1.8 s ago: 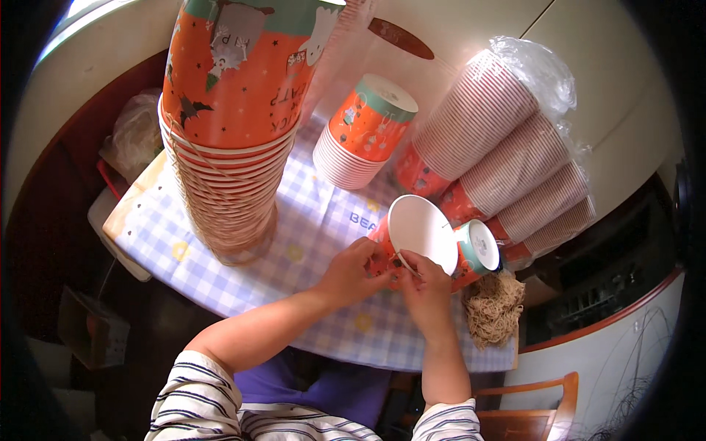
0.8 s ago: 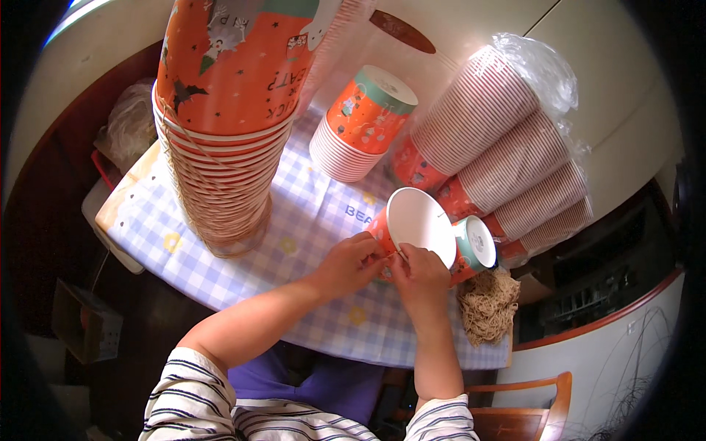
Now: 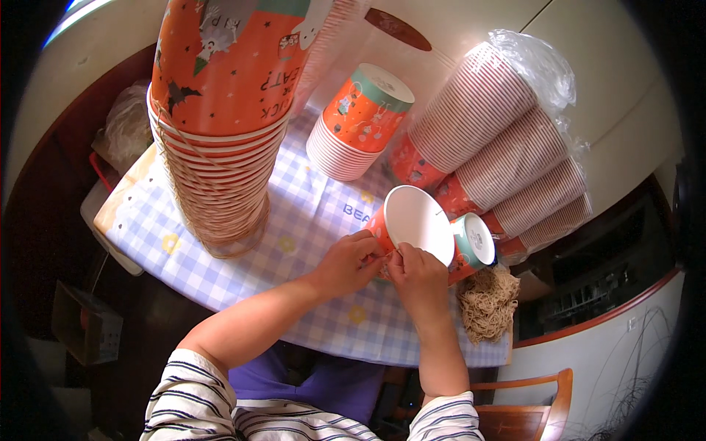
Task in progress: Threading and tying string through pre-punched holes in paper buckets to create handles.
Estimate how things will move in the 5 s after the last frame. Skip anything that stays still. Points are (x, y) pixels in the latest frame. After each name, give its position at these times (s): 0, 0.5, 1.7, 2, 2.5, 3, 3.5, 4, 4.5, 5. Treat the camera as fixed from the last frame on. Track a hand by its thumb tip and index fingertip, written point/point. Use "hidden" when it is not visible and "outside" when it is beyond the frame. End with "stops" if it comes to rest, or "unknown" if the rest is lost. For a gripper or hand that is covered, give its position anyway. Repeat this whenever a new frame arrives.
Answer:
orange Halloween paper bucket: (409, 229) (407, 235) (427, 217) (488, 46) outside (251, 30) (254, 35) (250, 36) (240, 28) (240, 31)
piece of tan twine: (390, 254) (443, 270) hidden hidden outside (249, 44) (257, 52) (167, 143) hidden hidden
left hand: (383, 262)/(377, 258) (377, 258)/(377, 240) (362, 237)/(360, 228) (361, 237)/(357, 232) (368, 244)/(365, 240) stops
right hand: (395, 254)/(403, 254) (442, 276)/(452, 272) (442, 271)/(442, 273) (551, 167)/(557, 159) outside outside outside (383, 15)/outside (284, 3)/outside (286, 12)/outside

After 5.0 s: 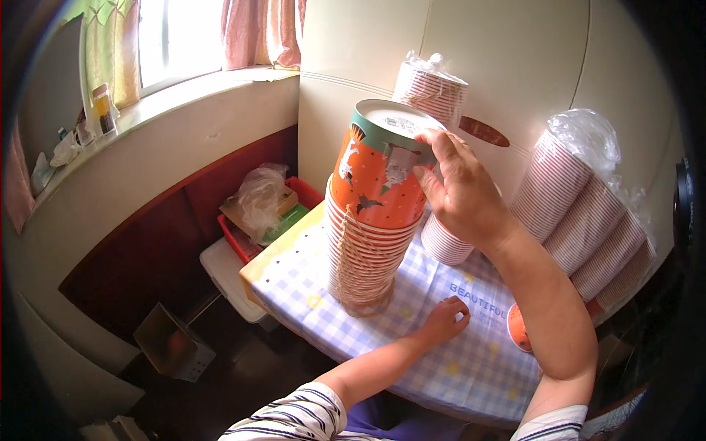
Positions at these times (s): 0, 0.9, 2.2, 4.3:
orange Halloween paper bucket: (518, 327) (536, 316) (487, 301) (497, 318)
right hand: (422, 169)/(423, 140) (528, 320)/(541, 305) (500, 324)/(490, 324) (606, 276)/(601, 279)

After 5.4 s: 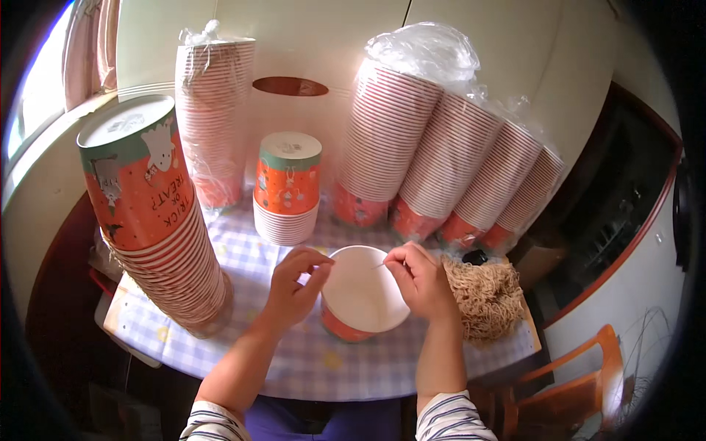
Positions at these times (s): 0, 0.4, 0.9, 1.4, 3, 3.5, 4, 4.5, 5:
piece of tan twine: (375, 267) (382, 269) (381, 279) (380, 282) (379, 295) stops
left hand: (324, 266)/(325, 265) (374, 274)/(371, 275) (367, 281)/(369, 280) (371, 287)/(372, 282) (369, 300)/(369, 294) stops
right hand: (390, 262)/(394, 257) (392, 265)/(396, 260) (382, 283)/(387, 272) (384, 285)/(387, 276) (385, 297)/(389, 290) stops

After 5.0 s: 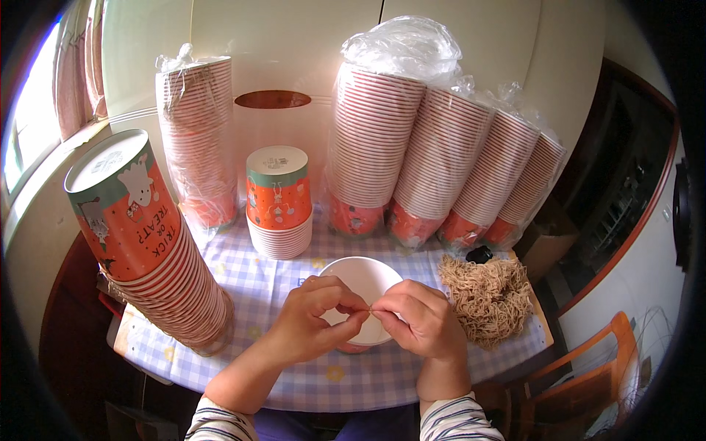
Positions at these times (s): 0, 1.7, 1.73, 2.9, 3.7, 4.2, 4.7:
piece of tan twine: (371, 311) (370, 309) (370, 309) (371, 309) (370, 310) (370, 310) (379, 274)

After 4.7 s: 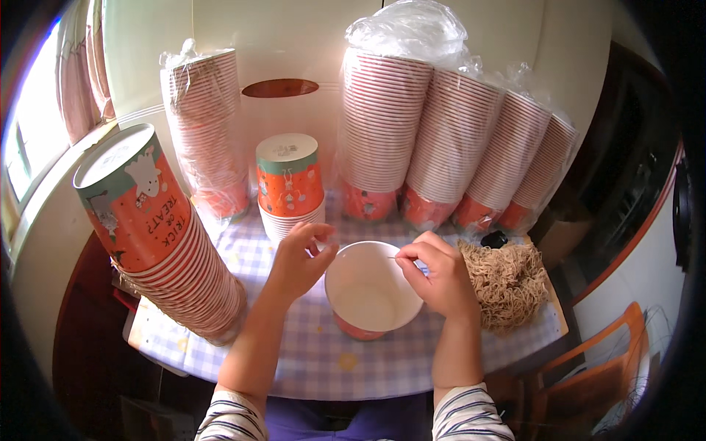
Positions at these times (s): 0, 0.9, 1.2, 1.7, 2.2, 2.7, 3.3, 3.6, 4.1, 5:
orange Halloween paper bucket: (373, 290) (364, 299) (364, 299) (365, 299) (365, 301) (370, 305) (370, 264) (369, 261) (359, 255) (351, 252)
piece of tan twine: (388, 258) (338, 271) (338, 270) (334, 271) (328, 271) (341, 336) (334, 312) (337, 309) (348, 302) (349, 299)
left hand: (336, 246)/(332, 233) (318, 276)/(325, 273) (320, 275)/(326, 271) (320, 275)/(325, 271) (321, 277)/(325, 270) (314, 291)/(321, 297) (327, 305)/(331, 309) (329, 306)/(336, 309) (342, 314)/(346, 315) (340, 313)/(344, 292)
right hand: (404, 260)/(406, 257) (342, 273)/(347, 271) (343, 271)/(348, 269) (341, 269)/(344, 272) (333, 272)/(337, 270) (342, 379)/(347, 367) (332, 323)/(332, 318) (332, 326)/(330, 325) (348, 313)/(348, 307) (349, 311)/(349, 312)

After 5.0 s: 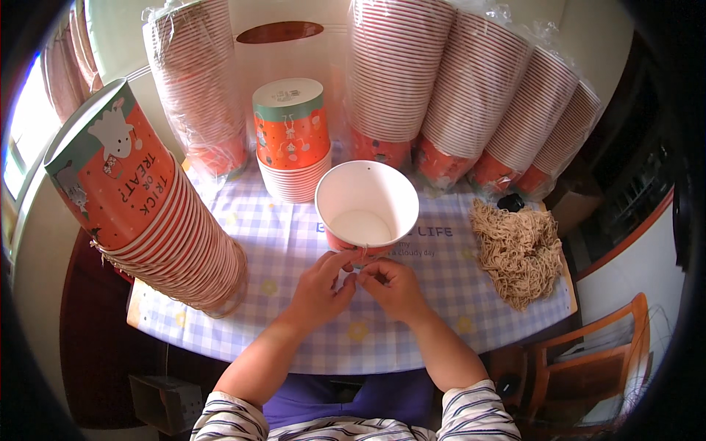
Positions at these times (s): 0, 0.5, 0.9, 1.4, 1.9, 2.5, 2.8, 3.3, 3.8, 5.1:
left hand: (351, 278)/(356, 254) (353, 277)/(365, 255) (356, 276)/(365, 259) (361, 272)/(359, 267) (360, 272)/(361, 272) (359, 272)/(358, 270) (359, 274)/(356, 273) (360, 276)/(356, 273) (357, 269)/(353, 261) (359, 277)/(358, 268)
right hand: (361, 276)/(362, 277) (360, 286)/(360, 283) (362, 285)/(364, 283) (373, 267)/(374, 261) (364, 266)/(360, 261) (369, 264)/(363, 264) stops

